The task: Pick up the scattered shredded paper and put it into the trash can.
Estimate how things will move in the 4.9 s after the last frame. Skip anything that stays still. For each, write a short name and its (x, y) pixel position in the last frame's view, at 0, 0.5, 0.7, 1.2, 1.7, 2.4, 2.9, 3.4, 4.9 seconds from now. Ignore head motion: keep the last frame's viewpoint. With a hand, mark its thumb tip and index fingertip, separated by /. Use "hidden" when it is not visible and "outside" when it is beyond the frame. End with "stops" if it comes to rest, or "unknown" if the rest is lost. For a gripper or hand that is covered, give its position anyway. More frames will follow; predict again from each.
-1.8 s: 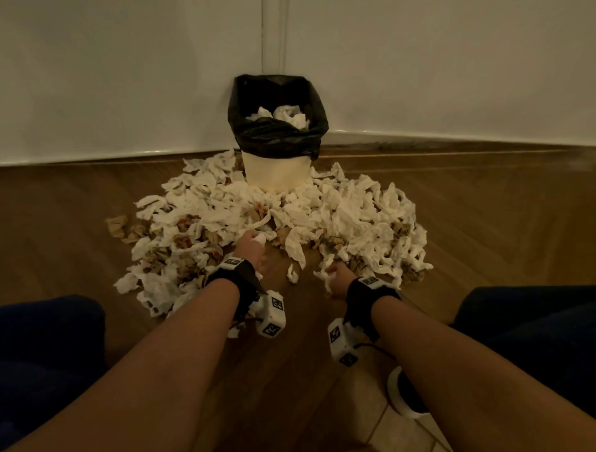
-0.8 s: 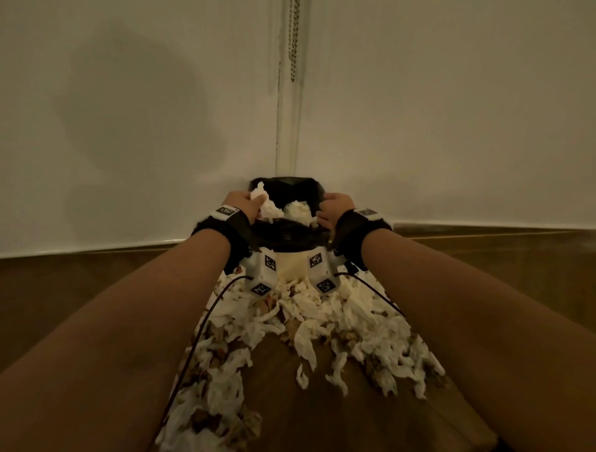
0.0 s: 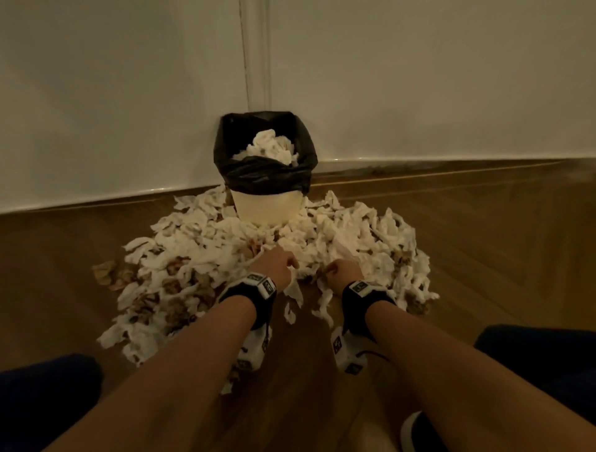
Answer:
handful of white paper shreds: (293, 285) (293, 285) (293, 285) (292, 285) (280, 297) (297, 330) (278, 318) (269, 312) (227, 213)
twisted white paper shreds: (324, 306) (323, 298) (321, 298) (326, 307) (331, 302) (332, 290) (342, 309) hidden (322, 226)
left hand: (285, 265)/(297, 267) (286, 308)/(300, 294) (286, 313)/(290, 291) (296, 296)/(289, 289) (268, 287)/(276, 293) (302, 339)/(298, 320) (279, 303)/(274, 321) (258, 295)/(268, 306) (227, 227)/(229, 218)
right hand: (326, 273)/(324, 278) (317, 319)/(318, 307) (326, 314)/(317, 305) (327, 304)/(328, 297) (330, 306)/(328, 311) (327, 290)/(331, 294) (346, 312)/(337, 303) (318, 320)/(324, 323) (316, 228)/(321, 240)

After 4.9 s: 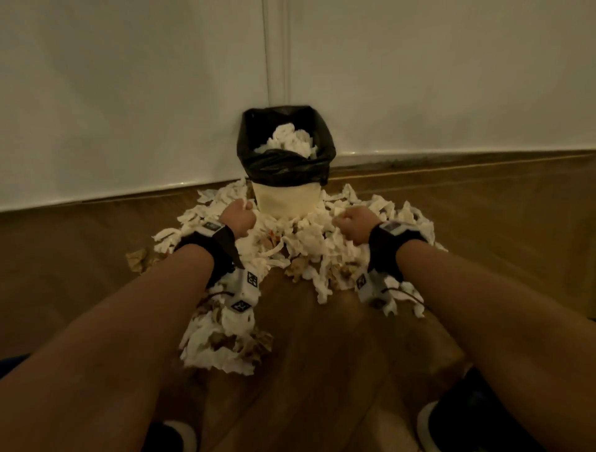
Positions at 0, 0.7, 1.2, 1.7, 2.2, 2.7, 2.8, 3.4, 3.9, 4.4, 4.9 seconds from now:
handful of white paper shreds: (248, 205) (247, 132) (280, 138) stops
twisted white paper shreds: (339, 218) (313, 130) (308, 132) (311, 141) stops
bunch of white paper strips: (320, 282) (320, 282) (320, 282) (320, 282) (320, 282) (316, 278) (312, 275) (292, 289) (286, 291) (285, 289) (274, 264)
handful of white and brown paper: (346, 274) (346, 274) (346, 274) (346, 274) (346, 274) (339, 272) (336, 274) (340, 279) (336, 285) (336, 302) (334, 283)
left hand: (248, 218)/(250, 211) (246, 133)/(244, 135) (280, 123)/(259, 121) (286, 161)/(296, 172) (319, 288)/(328, 277) (303, 295)/(309, 278) (297, 284)/(300, 271) (277, 268)/(275, 265) (280, 264)/(283, 270) (284, 276)/(284, 267) (275, 269)/(267, 260)
right hand: (333, 220)/(338, 231) (301, 134)/(305, 140) (313, 111)/(306, 119) (350, 158)/(349, 164) (356, 265)/(357, 268) (334, 274)/(343, 264) (326, 281)/(340, 264) (341, 296)/(345, 281) (348, 289)/(342, 287) (342, 294)/(345, 282) (331, 279)/(347, 273)

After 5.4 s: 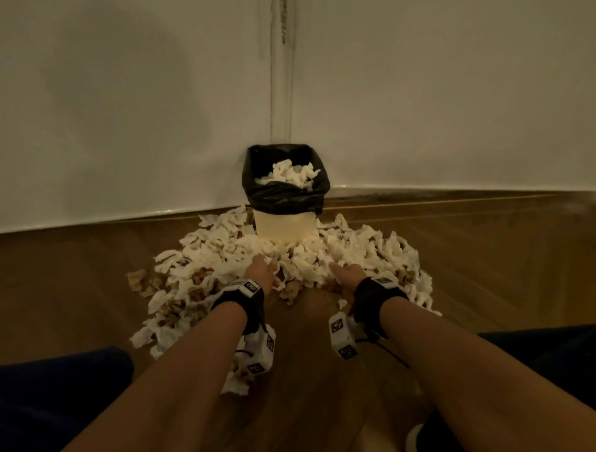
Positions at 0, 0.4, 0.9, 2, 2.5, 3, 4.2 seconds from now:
bunch of white paper strips: (271, 264) (261, 173) (264, 167) (281, 182) stops
handful of white and brown paper: (335, 274) (314, 170) (294, 162) (296, 184) stops
left hand: (271, 261)/(262, 260) (269, 173)/(255, 160) (266, 168)/(259, 167) (289, 192)/(286, 197) (312, 280)/(314, 281) (292, 311)/(305, 291) (295, 268)/(298, 265)
right hand: (330, 264)/(337, 272) (302, 175)/(324, 164) (297, 167)/(300, 153) (329, 203)/(323, 203) (353, 281)/(351, 280) (343, 315)/(339, 298) (338, 287)/(335, 286)

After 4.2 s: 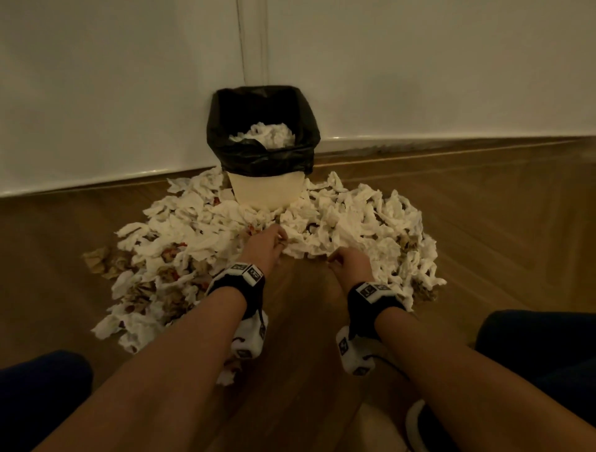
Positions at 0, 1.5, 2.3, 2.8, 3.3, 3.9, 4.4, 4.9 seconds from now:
crumpled brown paper: (236, 350) (236, 350) (248, 341) (275, 323) (279, 330) (290, 304) (298, 239) (302, 120)
clump of white paper: hidden (176, 369) (176, 369) (180, 360) (202, 359) (217, 327) (200, 250) (228, 110)
left hand: (281, 240)/(284, 237) (212, 266)/(222, 264) (201, 346)/(207, 341) (209, 381)/(218, 349) (212, 354)/(226, 334) (204, 317)/(219, 292) (196, 237)/(201, 229) (238, 127)/(228, 104)
right hand: (332, 259)/(329, 258) (274, 281)/(266, 276) (248, 347)/(249, 344) (273, 338)/(273, 329) (270, 331)/(273, 329) (289, 296)/(277, 285) (295, 226)/(291, 230) (308, 116)/(305, 109)

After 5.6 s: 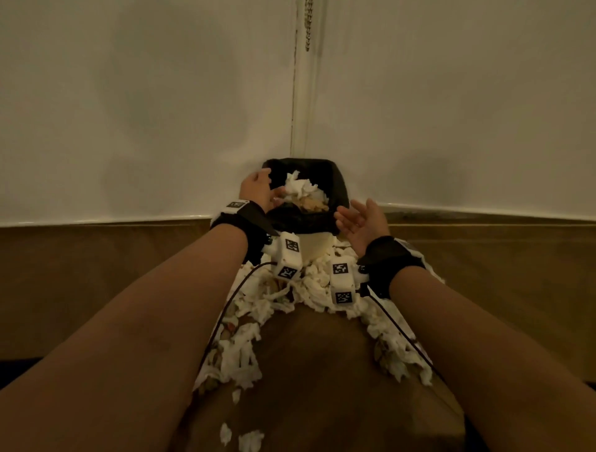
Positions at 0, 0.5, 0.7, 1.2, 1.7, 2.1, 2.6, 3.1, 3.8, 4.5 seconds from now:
small white paper scraps: (250, 441) (250, 441) (250, 441) (250, 441) (252, 437) hidden hidden hidden (234, 393) hidden
crumpled white paper piece: (245, 366) (245, 366) (245, 366) (245, 366) (245, 366) (245, 363) (265, 350) (303, 350) (313, 375) (327, 390)
left hand: (265, 173)/(271, 173) (247, 326)/(254, 329) (241, 361)/(252, 366) (264, 435)/(247, 390) (264, 448)/(251, 409) (242, 414)/(247, 415) (210, 396)/(219, 389) (257, 417)/(242, 390) (229, 392)/(243, 379) (240, 408)/(220, 407)
right hand: (363, 201)/(347, 202) (304, 302)/(295, 304) (283, 322)/(272, 327) (272, 359)/(265, 363) (262, 363)/(254, 368) (260, 374)/(254, 375) (264, 365)/(268, 360) (310, 361)/(311, 352) (309, 362)/(316, 365) (316, 375)/(311, 383)

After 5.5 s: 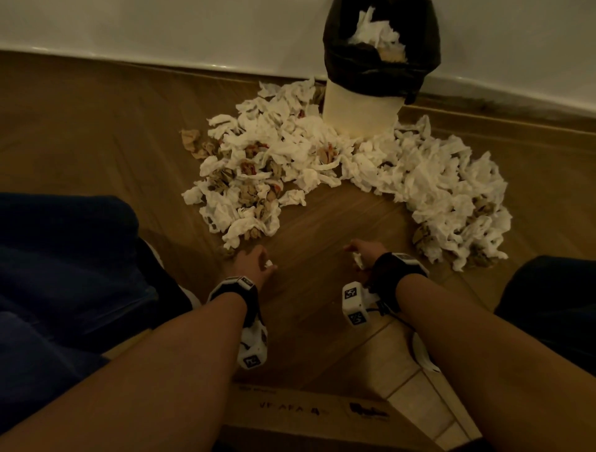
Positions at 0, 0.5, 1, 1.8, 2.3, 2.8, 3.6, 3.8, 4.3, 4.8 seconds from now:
small white paper scraps: (268, 264) (255, 237) hidden hidden (277, 224) (360, 26) hidden hidden hidden hidden
crumpled white paper piece: (359, 260) (356, 250) (355, 240) (348, 242) (362, 200) (441, 39) (401, 47) stops
left hand: (275, 264)/(265, 259) (264, 230)/(262, 232) (246, 246)/(247, 248) (269, 258)/(257, 253) (277, 202)/(270, 206) (361, 12)/(364, 28) (358, 25)/(366, 30) (351, 102)/(357, 115) (329, 173)/(341, 172) (346, 189)/(357, 179)
right hand: (351, 244)/(343, 248) (349, 243)/(356, 233) (353, 224)/(346, 223) (344, 233)/(332, 231) (364, 202)/(363, 195) (444, 33)/(443, 31) (441, 67)/(429, 62) (420, 120)/(405, 121) (386, 193)/(373, 194) (371, 199)/(361, 202)

